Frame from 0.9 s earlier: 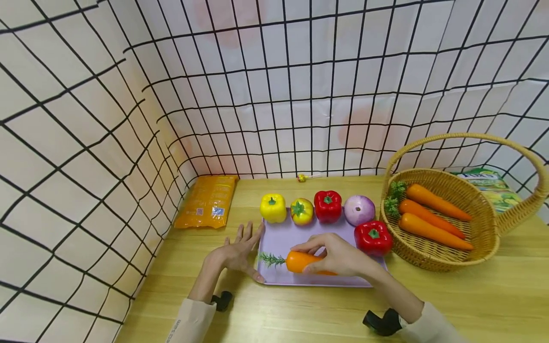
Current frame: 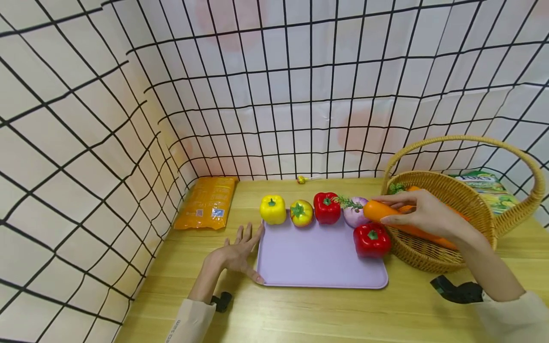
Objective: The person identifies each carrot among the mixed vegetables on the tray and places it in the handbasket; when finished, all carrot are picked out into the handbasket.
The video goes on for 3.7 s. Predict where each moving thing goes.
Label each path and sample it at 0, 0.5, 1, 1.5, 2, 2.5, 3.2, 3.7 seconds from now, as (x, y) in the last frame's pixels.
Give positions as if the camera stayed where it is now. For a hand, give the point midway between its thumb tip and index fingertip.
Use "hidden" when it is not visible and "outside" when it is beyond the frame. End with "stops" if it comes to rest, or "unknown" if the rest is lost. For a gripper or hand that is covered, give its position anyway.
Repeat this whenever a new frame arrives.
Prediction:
orange carrot with green leaves: (398, 218) (435, 206) (450, 204) (432, 204) (425, 212) (425, 212) (423, 213) hidden
right hand: (380, 212) (420, 199) (435, 190) (421, 194) (415, 201) stops

